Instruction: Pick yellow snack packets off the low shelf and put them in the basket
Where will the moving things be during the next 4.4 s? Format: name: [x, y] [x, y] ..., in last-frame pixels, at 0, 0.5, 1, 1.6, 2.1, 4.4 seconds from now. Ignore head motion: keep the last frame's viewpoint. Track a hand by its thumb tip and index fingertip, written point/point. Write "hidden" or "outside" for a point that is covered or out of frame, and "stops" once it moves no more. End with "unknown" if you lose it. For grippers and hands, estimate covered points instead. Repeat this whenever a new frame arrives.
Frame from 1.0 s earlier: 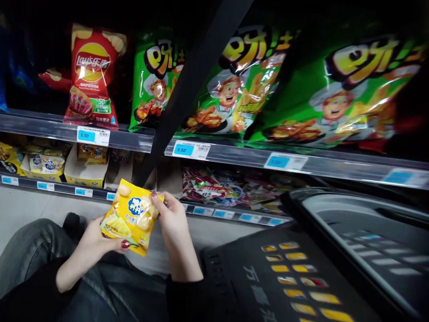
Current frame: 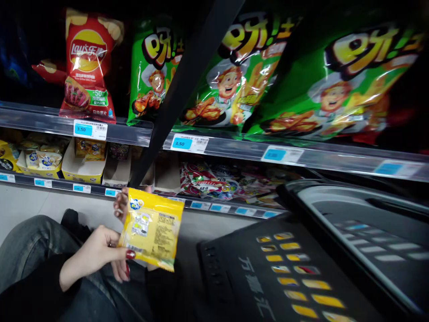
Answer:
small yellow snack packet: [152, 228] [140, 218] [140, 219] [134, 228] [115, 208] [168, 281]
left hand: [134, 252]/[129, 264] [127, 240]/[121, 254] [126, 241]/[120, 255] [124, 242]/[120, 206] [110, 218]/[123, 210] [129, 248]/[123, 221]

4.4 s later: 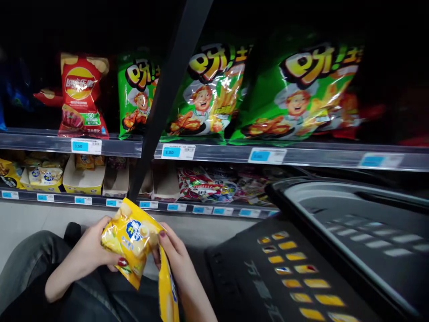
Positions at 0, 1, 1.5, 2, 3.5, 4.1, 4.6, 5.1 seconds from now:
small yellow snack packet: [168, 288] [187, 275] [139, 252] [136, 247] [150, 240] [122, 217] [103, 201] [115, 215]
small yellow snack packet: [131, 240] [128, 240] [114, 258] hidden [127, 243] [127, 228] [124, 222] [168, 226]
left hand: [129, 257]/[122, 230] [118, 227]/[130, 228] [122, 229]/[134, 231] [139, 259]/[136, 237] [129, 235]/[127, 224] [118, 222]/[124, 217] [118, 220]/[115, 210] [110, 215]/[110, 207]
right hand: [157, 225]/[154, 233] [179, 223]/[178, 231] [156, 221]/[160, 235] [147, 224]/[152, 222] [151, 220]/[135, 226] [135, 233]/[132, 219] [129, 228]/[140, 225] [172, 227]/[176, 232]

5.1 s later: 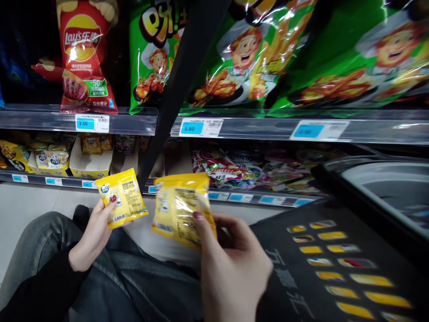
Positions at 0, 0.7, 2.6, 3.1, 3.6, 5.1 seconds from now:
small yellow snack packet: [123, 199] [121, 204] [125, 239] [134, 231] [143, 224] hidden
small yellow snack packet: [183, 210] [144, 199] [157, 236] [167, 233] [177, 231] [166, 237]
small yellow snack packet: hidden hidden hidden hidden [97, 150] [89, 221]
left hand: [118, 199]/[117, 191] [118, 198]/[125, 193] [134, 208]/[133, 207] unknown
right hand: [188, 212]/[193, 217] [145, 219]/[140, 216] [152, 214]/[154, 213] unknown

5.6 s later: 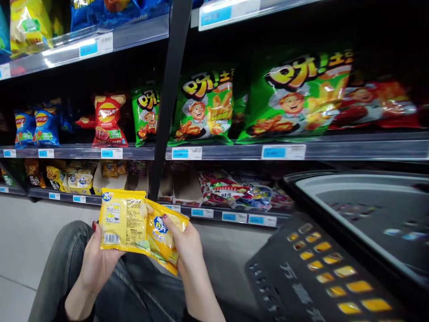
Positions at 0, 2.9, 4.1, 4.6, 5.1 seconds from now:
small yellow snack packet: [165, 234] [146, 246] [150, 232] [151, 230] [153, 228]
small yellow snack packet: [124, 221] [120, 233] hidden hidden hidden
left hand: [97, 220]/[113, 208] [119, 231]/[120, 224] [130, 197]/[131, 200] unknown
right hand: [162, 214]/[166, 215] [153, 219]/[154, 228] [150, 220]/[151, 219] unknown

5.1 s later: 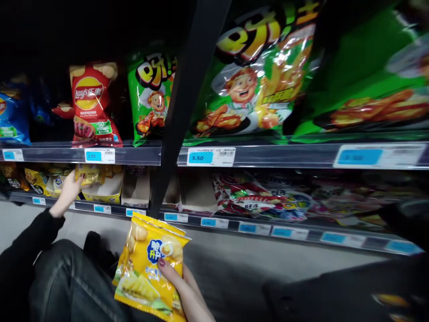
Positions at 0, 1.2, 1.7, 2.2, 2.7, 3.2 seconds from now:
small yellow snack packet: [151, 268] hidden [157, 253] [154, 254] [169, 255] hidden
small yellow snack packet: [90, 174] [140, 266] [82, 249] [84, 253] [124, 258] [126, 263]
left hand: [83, 172]/[84, 169] [133, 249]/[124, 232] [96, 225]/[106, 216] [87, 222]/[106, 214] [109, 229]/[107, 228] [116, 232]/[109, 227]

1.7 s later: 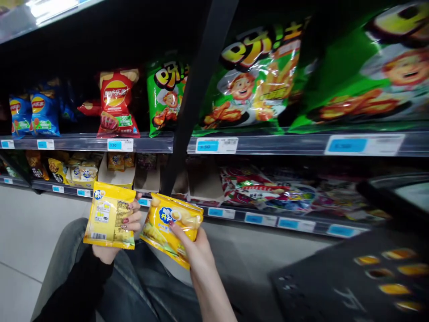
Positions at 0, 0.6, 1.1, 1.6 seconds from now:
small yellow snack packet: [171, 229] [169, 229] [182, 230] hidden
small yellow snack packet: [111, 216] [113, 219] [144, 228] [147, 229]
left hand: [123, 198]/[129, 193] [115, 195]/[128, 192] [133, 201]/[130, 203] [138, 206]/[131, 204]

